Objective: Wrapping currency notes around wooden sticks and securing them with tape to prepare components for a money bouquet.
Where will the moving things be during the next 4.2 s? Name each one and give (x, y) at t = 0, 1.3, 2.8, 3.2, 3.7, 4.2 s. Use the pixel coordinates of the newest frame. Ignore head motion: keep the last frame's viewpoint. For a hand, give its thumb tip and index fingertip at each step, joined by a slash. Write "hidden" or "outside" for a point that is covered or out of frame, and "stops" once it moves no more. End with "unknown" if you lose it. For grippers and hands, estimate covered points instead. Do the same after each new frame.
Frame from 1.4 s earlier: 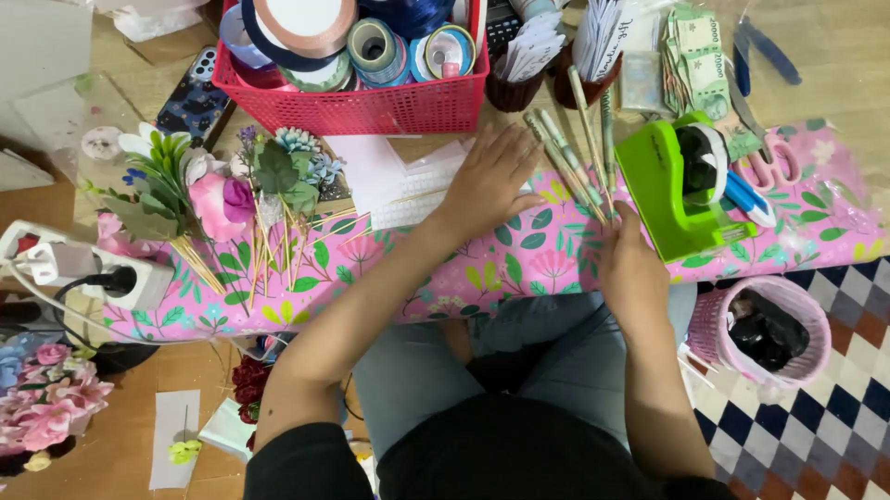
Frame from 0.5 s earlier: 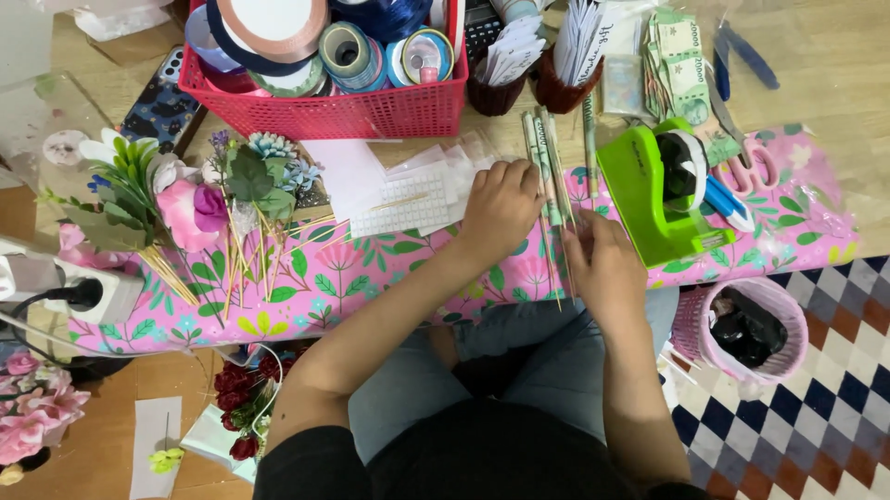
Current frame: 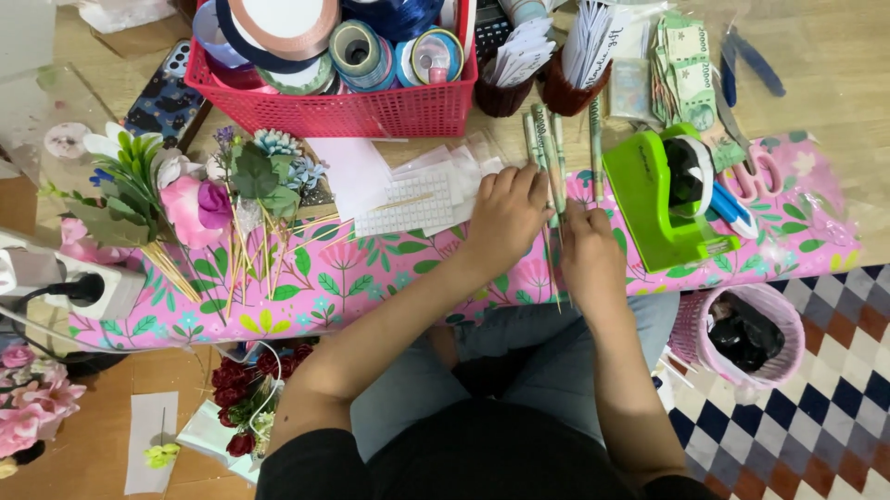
bunch of rolled banknotes on sticks: (545, 164) (537, 145) stops
clear plastic sleeve with white paper insert: (406, 203) (406, 203) (406, 203) (323, 249) (389, 317) (444, 299)
left hand: (552, 209)/(547, 171) (576, 306)/(597, 221) (459, 238)/(457, 192) (459, 220)/(462, 211) (498, 270)/(503, 233) (485, 256)/(478, 232)
right hand: (564, 230)/(567, 206) (644, 224)/(647, 202) unknown

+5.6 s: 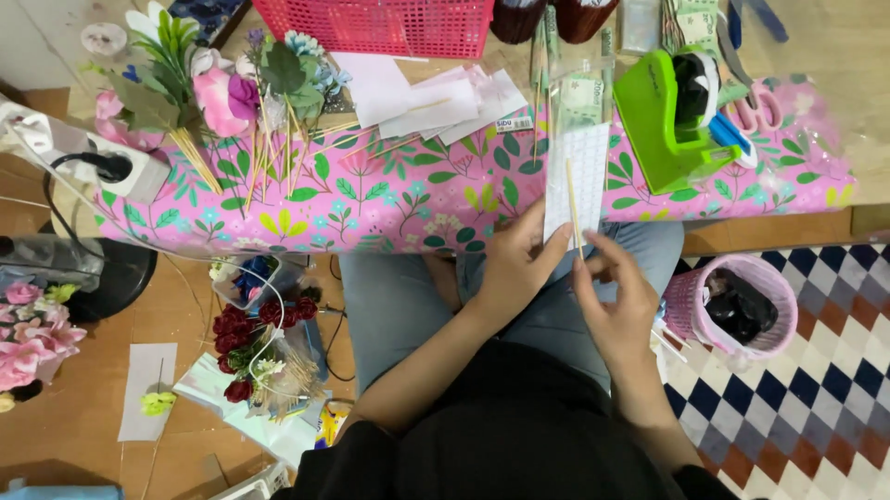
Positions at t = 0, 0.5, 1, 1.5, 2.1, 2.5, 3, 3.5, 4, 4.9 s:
clear plastic sleeve with white paper insert: (576, 181) (575, 148) (577, 133) (559, 121) (560, 116) (566, 127) (568, 126) (566, 126) (562, 136) (575, 133)
thin wooden stick: (577, 236) (584, 218) (595, 220) (588, 213) (580, 205) (574, 199) (559, 191) (571, 186) (579, 199) (563, 187)
left hand: (571, 232)/(564, 188) (563, 205)/(557, 164) (564, 189)/(569, 154) (561, 188)/(555, 149) (554, 179)/(553, 131) (556, 185)/(553, 137) (558, 172)/(556, 136) (554, 179)/(549, 145) (551, 185)/(545, 145) (556, 177)/(560, 151)
right hand: (577, 260)/(586, 238) (578, 194)/(578, 177) (580, 177)/(581, 168) (572, 150)/(574, 141) (560, 150)/(563, 147) (572, 151)/(570, 148) (566, 158)/(566, 154) (571, 150)/(569, 146) (567, 160)/(569, 156) (571, 167)/(574, 152)

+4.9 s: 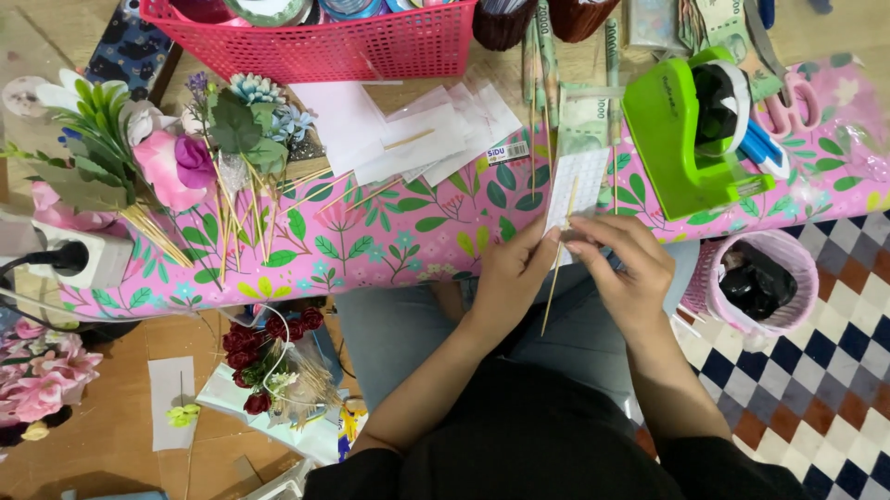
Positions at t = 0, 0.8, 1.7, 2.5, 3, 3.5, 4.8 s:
clear plastic sleeve with white paper insert: (574, 194) (569, 191) (558, 195) (534, 196) (533, 196) (539, 200) (543, 207)
thin wooden stick: (559, 256) (567, 260) (563, 262) (554, 261) (541, 257) (539, 263) (545, 268)
left hand: (552, 240)/(557, 207) (548, 235)/(557, 200) (551, 236)/(547, 201) (557, 255)/(537, 241) (541, 244)/(534, 240) (542, 244)/(535, 244) (549, 254)/(542, 245)
right hand: (568, 236)/(572, 222) (565, 223)/(563, 219) (568, 227)/(573, 220) (549, 234)/(552, 226) (540, 240)/(546, 225) (545, 230)/(545, 228) (582, 221)/(577, 220)

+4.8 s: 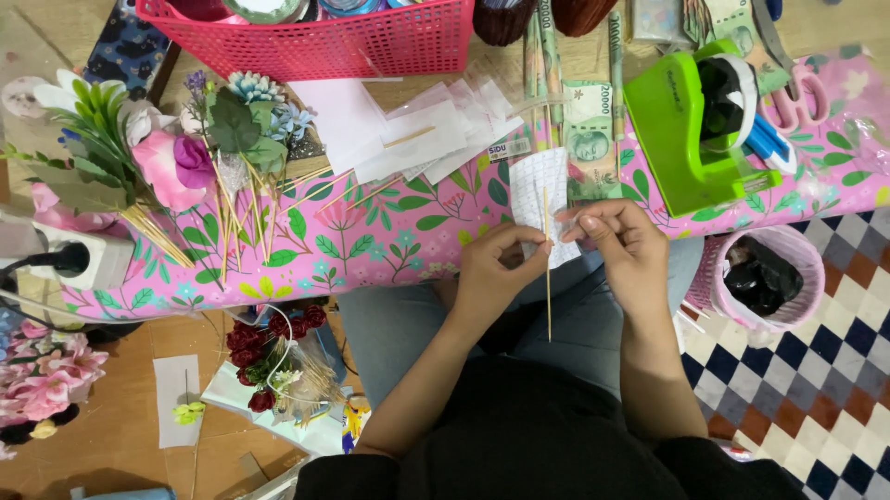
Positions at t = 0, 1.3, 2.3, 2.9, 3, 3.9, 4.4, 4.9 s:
clear plastic sleeve with white paper insert: (544, 203) (612, 236) (595, 214) (560, 224) (561, 221) (564, 215) (569, 228) (569, 282)
thin wooden stick: (547, 264) (603, 287) (583, 274) (568, 237) (567, 235) (568, 232) (569, 231) (583, 247)
left hand: (550, 250)/(543, 241) (600, 278)/(599, 269) (586, 265)/(586, 254) (566, 251)/(548, 206) (555, 251)/(550, 209) (545, 236)/(549, 194) (548, 248)/(556, 204) (555, 264)/(571, 228)
right hand: (583, 216)/(577, 215) (827, 210)/(839, 206) (579, 252)/(602, 229) (572, 239)/(568, 228) (563, 234)/(564, 225) (563, 224)/(562, 218) (574, 232)/(569, 225) (593, 252)/(584, 247)

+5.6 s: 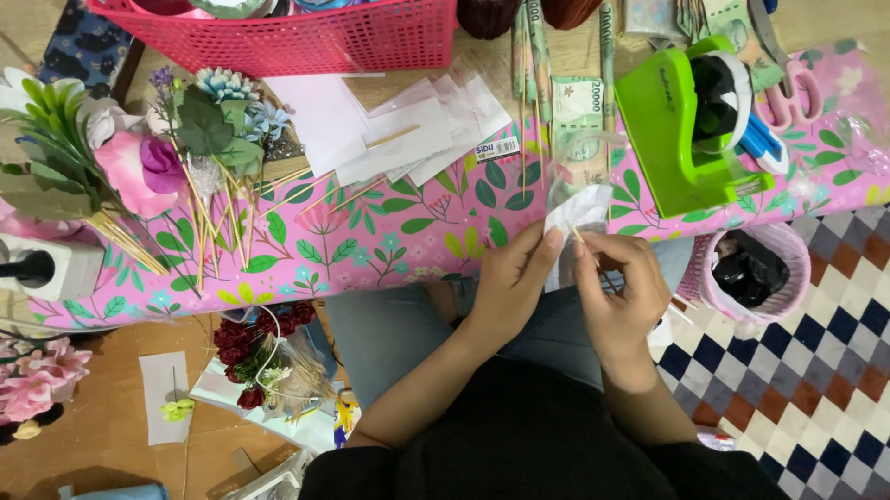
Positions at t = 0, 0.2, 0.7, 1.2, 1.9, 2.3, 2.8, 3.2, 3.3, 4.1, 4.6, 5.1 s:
clear plastic sleeve with white paper insert: (574, 228) (575, 227) (556, 215) (542, 212) (564, 226) (569, 231) (572, 233) (537, 223) (504, 212) (483, 204) stops
thin wooden stick: (584, 244) (584, 244) (619, 263) (626, 258) (591, 227) (593, 227) (604, 220) (652, 203) (681, 201) (570, 268) (581, 278) (586, 274)
left hand: (551, 240)/(569, 234) (552, 234)/(559, 278) (559, 230)/(537, 282) (544, 229)/(528, 272) (550, 233)/(530, 272) (555, 236)/(526, 280) (558, 237)/(529, 282) (509, 232)/(520, 219) (490, 216)/(485, 203) (575, 283)/(566, 263) (581, 279)/(585, 273) (574, 282)/(590, 284)
right hand: (576, 240)/(585, 235) (581, 236)/(589, 232) (568, 214)/(567, 212) (552, 206)/(549, 203) (578, 212)/(579, 210) (590, 214)/(589, 213) (615, 206)/(614, 210) (665, 198)/(660, 199) (691, 198)/(692, 203) (598, 229)/(593, 232) (620, 222)/(618, 224) (631, 222)/(629, 226)

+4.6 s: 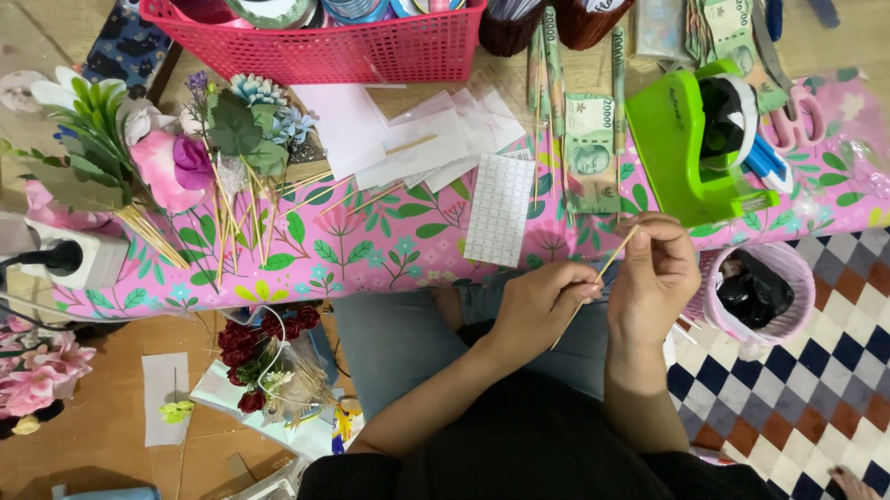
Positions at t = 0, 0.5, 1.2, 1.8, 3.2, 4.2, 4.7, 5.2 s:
clear plastic sleeve with white paper insert: (499, 210) (499, 210) (499, 210) (499, 210) (477, 203) (469, 220) (462, 227) (472, 228)
thin wooden stick: (595, 285) (599, 281) (574, 289) (584, 287) (433, 225) hidden hidden hidden
left hand: (595, 286)/(599, 280) (587, 289)/(602, 292) (576, 286)/(590, 290) (586, 286)/(599, 285) (456, 215)/(444, 214) (459, 253)/(456, 259) (447, 254)/(454, 269) (460, 259)/(471, 262)
right hand: (635, 230)/(632, 233) (645, 231)/(643, 235) (888, 233)/(886, 241) (783, 234)/(812, 221) (618, 182)/(630, 166) (579, 221)/(568, 216) (599, 211)/(539, 207) (534, 233)/(529, 229)

